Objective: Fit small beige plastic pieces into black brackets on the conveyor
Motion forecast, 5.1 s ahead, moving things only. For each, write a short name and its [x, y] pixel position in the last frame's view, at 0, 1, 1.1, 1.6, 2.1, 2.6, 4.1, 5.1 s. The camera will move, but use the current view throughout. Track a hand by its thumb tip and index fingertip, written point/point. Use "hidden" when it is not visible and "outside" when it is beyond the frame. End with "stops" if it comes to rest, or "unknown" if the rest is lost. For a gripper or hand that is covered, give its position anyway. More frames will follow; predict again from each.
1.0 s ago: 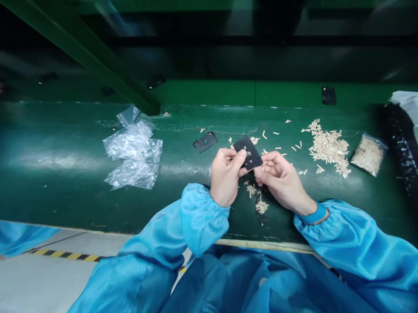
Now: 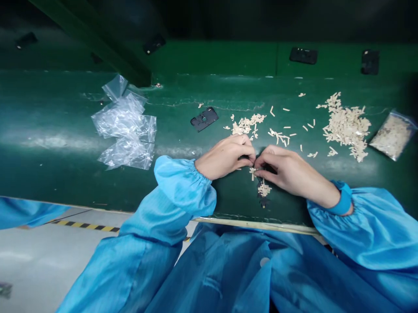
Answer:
small beige plastic piece: hidden hidden hidden [265, 151] [264, 149] [264, 148] [262, 148] [263, 168]
left hand: [253, 161]/[254, 163] [261, 162]/[261, 163] [264, 161]/[265, 162] [268, 150]/[263, 154] [261, 152]/[260, 153] [261, 151]/[264, 151] [260, 149]/[259, 151] [262, 167]/[260, 145]
right hand: [257, 172]/[257, 171] [269, 172]/[267, 171] [268, 172]/[270, 170] [268, 156]/[269, 148] [264, 150]/[268, 153] [264, 151]/[267, 153] [266, 154]/[263, 153] [263, 168]/[268, 172]

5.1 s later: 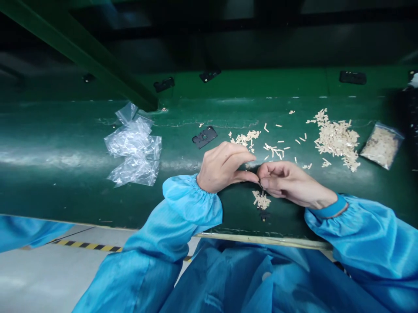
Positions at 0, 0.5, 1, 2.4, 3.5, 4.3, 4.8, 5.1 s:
black plastic bracket: [210, 76] [216, 71] [243, 125] [245, 155] [241, 155] stops
small beige plastic piece: [259, 182] hidden hidden [258, 171] stops
left hand: [258, 181]/[255, 160] [216, 82]/[216, 79] [241, 131]/[244, 122] [252, 157]/[253, 145] [249, 157]/[251, 145] [249, 156]/[252, 144] [250, 155]/[252, 142] [251, 154]/[252, 141]
right hand: [259, 183]/[264, 186] [262, 163]/[266, 169] [269, 159]/[271, 161] [260, 172]/[265, 174] [259, 171]/[266, 173] [258, 171]/[263, 173] stops

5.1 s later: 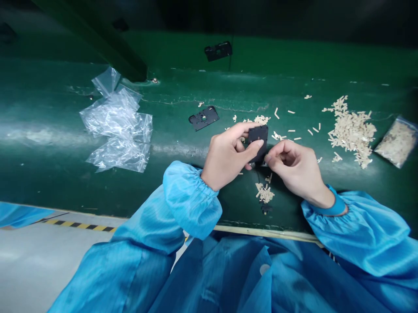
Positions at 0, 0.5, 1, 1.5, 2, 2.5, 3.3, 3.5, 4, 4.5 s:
left hand: [260, 142]/[263, 127] [262, 142]/[263, 127] [266, 141]/[262, 128] [268, 141]/[262, 129] [270, 140]/[264, 127] [267, 138]/[257, 127] [269, 137]/[257, 132] [270, 140]/[258, 135] [264, 135]/[254, 132] [261, 134]/[243, 137]
right hand: [265, 159]/[271, 162] [266, 157]/[272, 161] [266, 160]/[274, 162] [271, 160]/[277, 165] [276, 156]/[277, 162] [282, 152]/[278, 158] [282, 156]/[279, 159] [282, 153]/[280, 162] [272, 158]/[275, 157] [276, 153]/[273, 151]

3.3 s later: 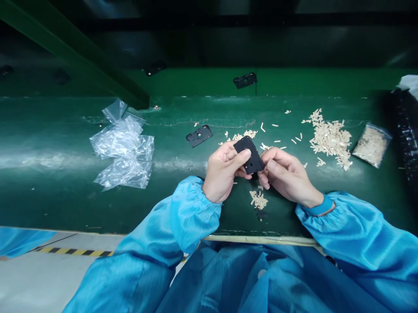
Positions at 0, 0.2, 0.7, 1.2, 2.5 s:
left hand: [253, 150]/[245, 145] [254, 151]/[246, 147] [249, 148]/[243, 145] [247, 147]/[233, 150] [252, 152]/[240, 154]
right hand: [266, 165]/[265, 168] [265, 162]/[266, 170] [259, 167]/[262, 165] [262, 163]/[259, 160] [257, 169]/[262, 143]

